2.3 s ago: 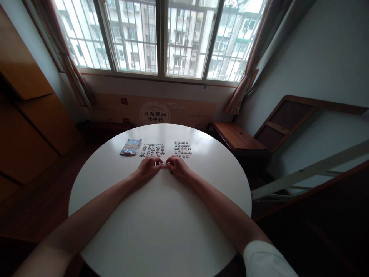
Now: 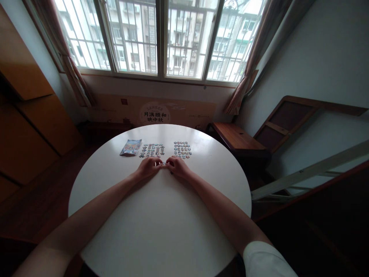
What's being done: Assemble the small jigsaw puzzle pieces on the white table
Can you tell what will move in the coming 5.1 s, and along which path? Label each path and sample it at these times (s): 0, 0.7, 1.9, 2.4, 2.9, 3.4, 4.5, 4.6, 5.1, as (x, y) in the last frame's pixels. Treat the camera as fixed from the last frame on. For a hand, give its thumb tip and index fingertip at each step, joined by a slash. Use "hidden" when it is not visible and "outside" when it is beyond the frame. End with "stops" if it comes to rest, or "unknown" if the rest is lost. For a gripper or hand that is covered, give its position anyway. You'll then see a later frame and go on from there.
right hand: (167, 165)/(166, 165) (168, 165)/(166, 165) (168, 165)/(166, 165) (168, 164)/(166, 165) (168, 165)/(166, 164) (167, 165)/(166, 165) (167, 163)/(165, 163) (165, 164)/(164, 165) (160, 168)/(163, 165)

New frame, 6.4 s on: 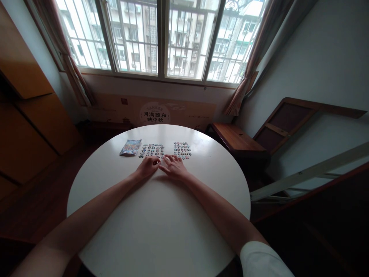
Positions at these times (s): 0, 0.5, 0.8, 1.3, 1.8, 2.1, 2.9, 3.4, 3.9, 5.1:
small dark jigsaw piece: (171, 173) (171, 173) (171, 173) (170, 173) (164, 166) stops
left hand: (159, 164)/(161, 165) (159, 164)/(161, 165) (159, 163)/(161, 165) (159, 164)/(161, 165) (161, 165)/(163, 165) (161, 166)/(163, 166) (164, 168)/(165, 162) stops
right hand: (159, 167)/(162, 158) (159, 168)/(161, 159) (169, 155)/(168, 155) (170, 176)/(172, 172) (163, 167)/(166, 165) (165, 164)/(166, 162) (166, 163)/(166, 162) stops

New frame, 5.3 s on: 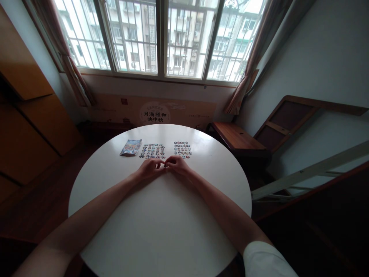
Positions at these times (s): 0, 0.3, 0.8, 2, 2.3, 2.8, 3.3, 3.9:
small dark jigsaw piece: (165, 165) (165, 165) (165, 165) (164, 163) (164, 162) (164, 163) (142, 159) (141, 161)
left hand: (167, 169)/(166, 166) (166, 169)/(166, 166) (167, 169)/(165, 166) (162, 166)/(166, 163) (162, 166)/(167, 163) (165, 167)/(166, 165) (143, 160)/(143, 159) (141, 165)/(140, 163)

